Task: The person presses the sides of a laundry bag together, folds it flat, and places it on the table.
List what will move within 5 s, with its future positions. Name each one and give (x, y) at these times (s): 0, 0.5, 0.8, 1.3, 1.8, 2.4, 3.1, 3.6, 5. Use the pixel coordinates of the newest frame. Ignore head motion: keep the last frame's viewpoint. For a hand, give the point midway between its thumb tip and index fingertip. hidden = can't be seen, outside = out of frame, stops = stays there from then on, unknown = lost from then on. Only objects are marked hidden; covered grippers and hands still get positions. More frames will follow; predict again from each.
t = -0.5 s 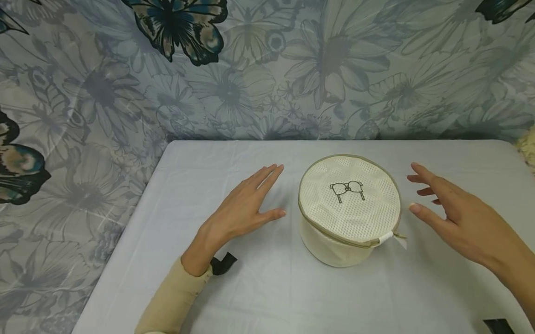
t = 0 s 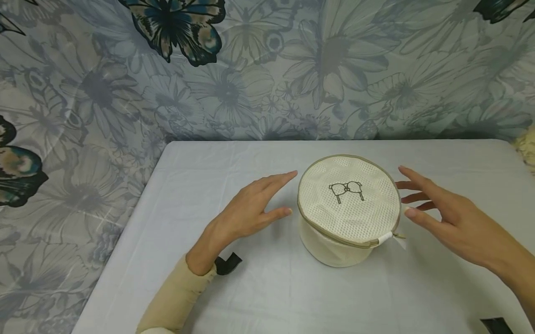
round cream mesh laundry bag: (349, 209) (348, 208) (349, 210) (347, 210) (345, 210) (344, 213) (342, 215) (341, 216) (340, 221)
left hand: (302, 192) (316, 194) (320, 198) (320, 197) (322, 199) (323, 200) (324, 203) (323, 206) (319, 214)
right hand: (409, 192) (399, 199) (395, 204) (393, 212) (390, 215) (388, 217) (383, 224) (384, 222) (384, 227)

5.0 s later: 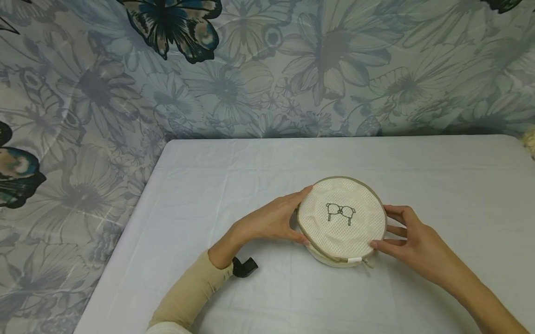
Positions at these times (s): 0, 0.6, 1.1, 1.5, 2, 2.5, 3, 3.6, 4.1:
round cream mesh laundry bag: (341, 221) (340, 223) (337, 223) (337, 224) (336, 225) (336, 227) stops
left hand: (319, 214) (317, 215) (321, 218) (325, 222) (327, 225) (334, 233) stops
right hand: (386, 227) (385, 236) (382, 229) (366, 231) (358, 234) (356, 237) (353, 236) stops

